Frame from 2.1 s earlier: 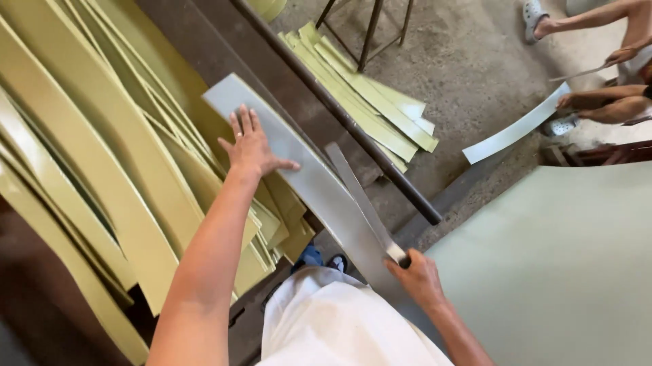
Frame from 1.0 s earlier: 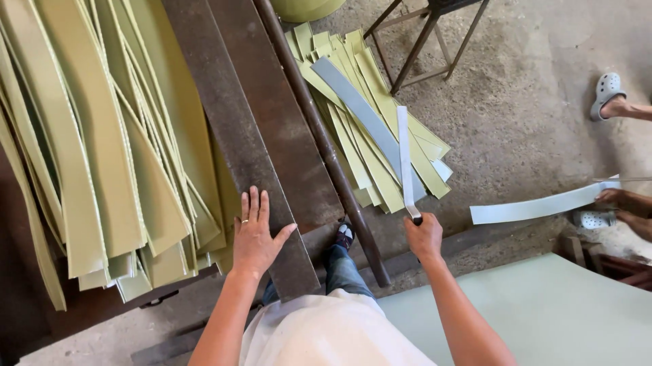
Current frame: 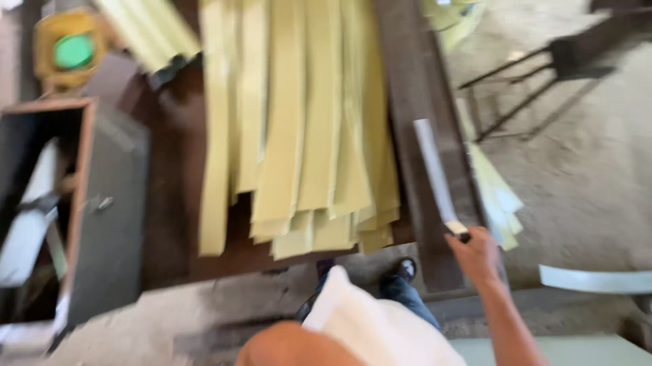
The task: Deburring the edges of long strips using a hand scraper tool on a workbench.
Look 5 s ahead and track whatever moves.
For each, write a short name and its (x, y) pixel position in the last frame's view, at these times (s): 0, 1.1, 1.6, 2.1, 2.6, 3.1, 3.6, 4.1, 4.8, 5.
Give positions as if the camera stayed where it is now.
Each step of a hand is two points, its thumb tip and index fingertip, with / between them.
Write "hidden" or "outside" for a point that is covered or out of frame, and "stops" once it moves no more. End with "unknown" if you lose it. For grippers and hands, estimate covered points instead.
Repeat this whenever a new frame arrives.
flat metal bar tool with black handle: (441, 191) (445, 206) (451, 220) (433, 202) (443, 214) (443, 213) (468, 232) (503, 219) (481, 251) (478, 249)
long wavy grey and yellow metal strip: (216, 107) (195, 127) (182, 122) (368, 117) (381, 111) (397, 100) (391, 98) (391, 106) stops
right hand: (453, 239)/(464, 238) (452, 230)/(455, 232) (456, 240)/(461, 246) (450, 230)/(453, 227) (464, 247)/(464, 244) (460, 246)/(462, 247) (481, 249)/(485, 265) (497, 254)/(501, 274) (491, 266)/(491, 284) (489, 278)/(490, 296)

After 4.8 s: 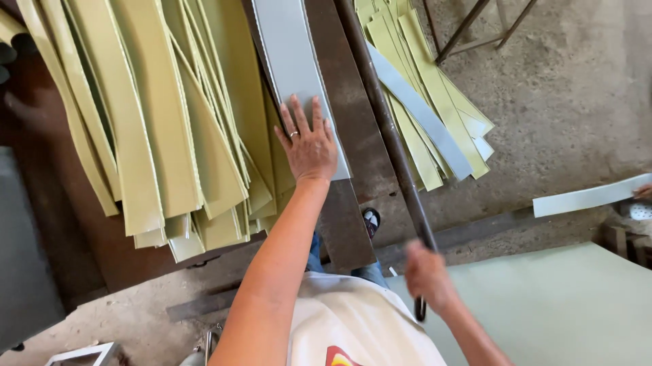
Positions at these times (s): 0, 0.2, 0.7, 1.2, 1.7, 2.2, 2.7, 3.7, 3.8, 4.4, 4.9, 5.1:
flat metal bar tool with black handle: (413, 226) (411, 221) (384, 245) (432, 204) (370, 226) (398, 202) (416, 231) (430, 227) (373, 243) (380, 236) (436, 203) (365, 219)
long wavy grey and yellow metal strip: (285, 41) (293, 39) (291, 46) (296, 49) (291, 39) (292, 34) (284, 40) (287, 61) (287, 60) (289, 59) (277, 62) (277, 62)
left hand: (327, 121)/(316, 94) (327, 121)/(314, 96) (329, 128)/(320, 101) (329, 129)/(318, 103) (328, 129)/(311, 105) (326, 131)/(309, 108) (330, 141)/(322, 110) (332, 150)/(324, 121) (331, 149)/(323, 120) (330, 144)/(321, 115) (313, 118)/(303, 92) (312, 118)/(301, 91)
right hand: (418, 245)/(416, 264) (416, 257)/(416, 274) (405, 268)/(407, 289) (409, 251)/(402, 271) (396, 246)/(387, 254) (397, 233)/(392, 245) (417, 270)/(413, 272) (424, 247)/(410, 262) (407, 259)/(398, 275) (400, 264)/(397, 276) (436, 243)/(425, 268) (405, 237)/(403, 263)

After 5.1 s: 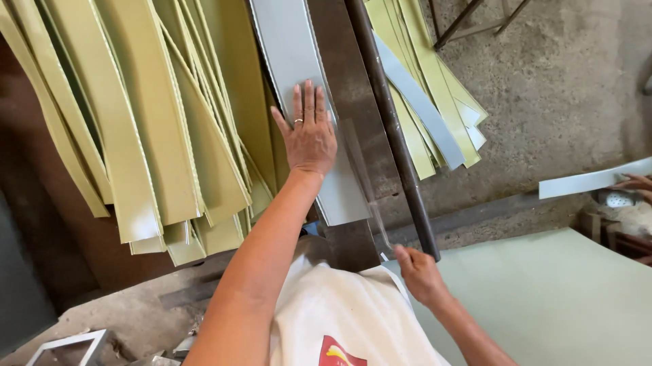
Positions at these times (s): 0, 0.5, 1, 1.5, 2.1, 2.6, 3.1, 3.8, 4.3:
flat metal bar tool with black handle: (377, 219) (437, 176) (370, 172) (415, 183) (367, 190) (449, 170) (397, 200) (409, 184) (406, 246)
long wavy grey and yellow metal strip: (290, 59) (290, 57) (284, 51) (282, 50) (288, 45) (295, 46) (291, 47) (297, 81) (298, 141)
left hand: (326, 118)/(315, 89) (328, 118)/(317, 89) (327, 117)/(316, 88) (323, 107)/(315, 81) (320, 106)/(312, 76) (321, 105)/(312, 76) (320, 105)/(310, 74) (328, 142)/(316, 114) (315, 201)/(306, 173)
right hand: (418, 237)/(415, 261) (422, 217)/(415, 236) (404, 201)/(404, 221) (424, 224)/(426, 245) (400, 212)/(404, 238) (427, 189)/(426, 216) (416, 218)/(412, 241) (369, 231)/(389, 245) (375, 295)/(392, 309)

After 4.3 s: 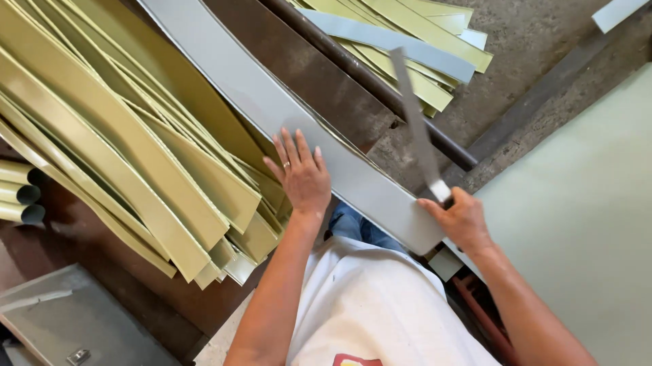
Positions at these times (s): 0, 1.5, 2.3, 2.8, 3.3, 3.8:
flat metal bar tool with black handle: (424, 147) (427, 183) (399, 164) (407, 134) (402, 135) (411, 136)
long wavy grey and yellow metal strip: (273, 110) (286, 111) (285, 121) stops
left hand: (318, 153)/(297, 134) (324, 128)/(305, 106) (324, 127)/(304, 106) (313, 118)/(295, 98) (288, 96)/(267, 75) (288, 95)/(266, 75)
right hand: (419, 205)/(445, 211) (452, 179)/(459, 198) (437, 170)/(452, 195) (439, 173)/(453, 176) (428, 159)/(437, 164) (425, 150)/(437, 161)

